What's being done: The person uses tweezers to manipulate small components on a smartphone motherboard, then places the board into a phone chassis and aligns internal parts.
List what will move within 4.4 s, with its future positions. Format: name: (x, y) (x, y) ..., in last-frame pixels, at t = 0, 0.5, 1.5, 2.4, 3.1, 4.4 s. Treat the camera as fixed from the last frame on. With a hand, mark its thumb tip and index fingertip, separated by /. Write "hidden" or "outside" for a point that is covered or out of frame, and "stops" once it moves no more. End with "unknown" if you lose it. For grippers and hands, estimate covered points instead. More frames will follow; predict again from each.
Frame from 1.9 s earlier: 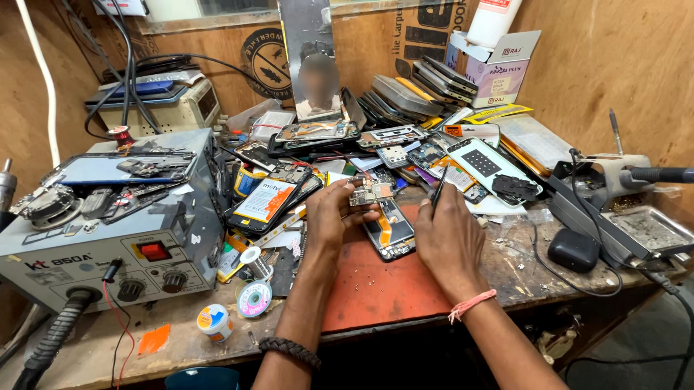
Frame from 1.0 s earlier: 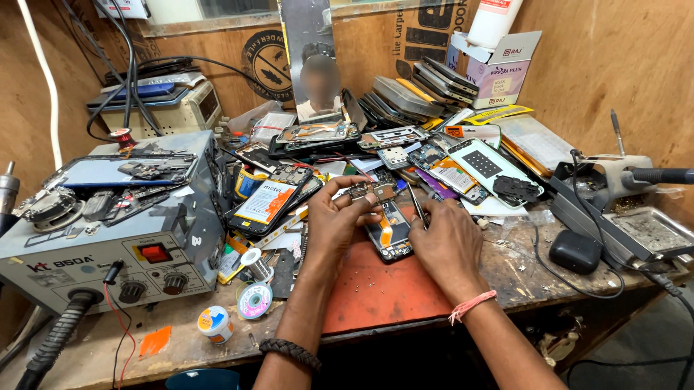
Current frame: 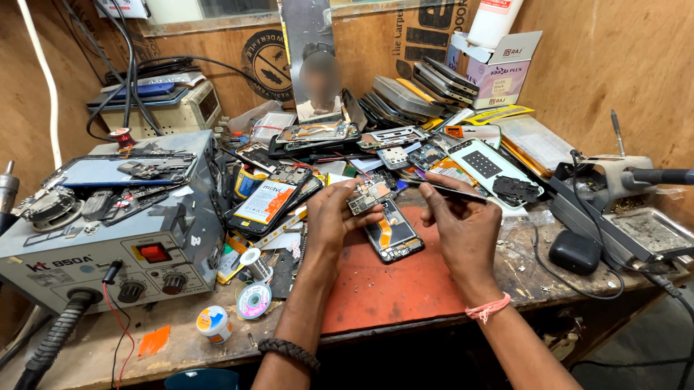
metal tweezers: (445, 190) (422, 215) (413, 219) (410, 220) (406, 223) (405, 223)
left hand: (349, 181)/(364, 183) (353, 187)/(368, 180) (359, 191)/(372, 183) stops
right hand: (423, 189)/(426, 176) (392, 215)/(392, 193) (389, 220)/(384, 201) (385, 221)/(383, 200) (384, 227)/(379, 207) (383, 225)/(378, 207)

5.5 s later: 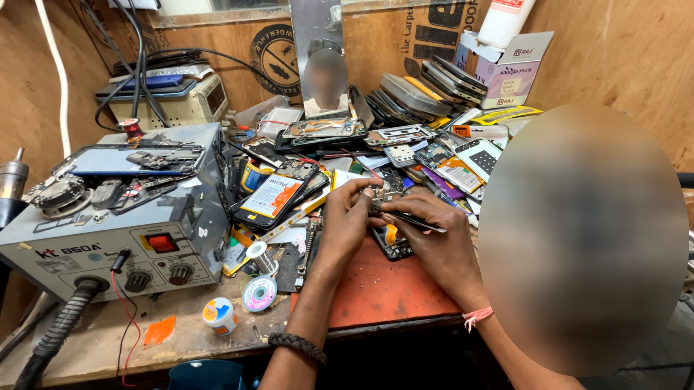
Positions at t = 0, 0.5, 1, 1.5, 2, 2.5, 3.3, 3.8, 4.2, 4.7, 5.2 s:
metal tweezers: (412, 220) (411, 219) (412, 220) (413, 220) (413, 220) (414, 220) (414, 221) (412, 220) (415, 220) (431, 212) (425, 215)
right hand: (390, 222)/(385, 204) (392, 222)/(387, 204) (392, 222)/(386, 202) (392, 222)/(386, 203) (393, 223)/(386, 203) (392, 222)/(386, 203) (393, 222)/(388, 206) (391, 223)/(388, 205) (393, 221)/(388, 202) (401, 207)/(403, 188) (395, 213)/(395, 194)

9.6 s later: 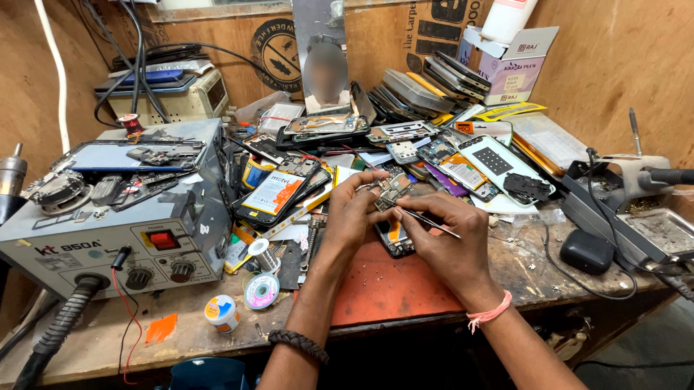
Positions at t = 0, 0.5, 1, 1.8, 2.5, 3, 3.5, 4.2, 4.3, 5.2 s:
metal tweezers: (429, 221) (430, 219) (429, 221) (429, 220) (429, 218) (430, 217) (430, 217) (450, 202) (457, 203) (424, 226)
right hand: (400, 212)/(402, 198) (402, 211)/(403, 197) (400, 213)/(402, 197) (400, 211)/(403, 196) (401, 211)/(403, 195) (402, 211)/(402, 196) (403, 211)/(403, 196) (425, 193)/(432, 179) (431, 189)/(436, 177) (394, 220)/(394, 206)

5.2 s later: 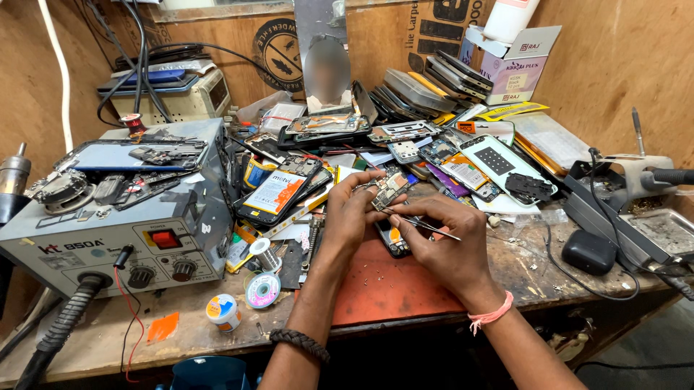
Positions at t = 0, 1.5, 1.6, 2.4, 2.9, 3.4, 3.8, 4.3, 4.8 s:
metal tweezers: (426, 225) (431, 224) (431, 224) (417, 220) (436, 213) stops
right hand: (396, 219)/(396, 205) (398, 215)/(400, 198) (399, 216)/(400, 199) (393, 220)/(394, 205) (407, 204)/(411, 188) (415, 198)/(419, 183) stops

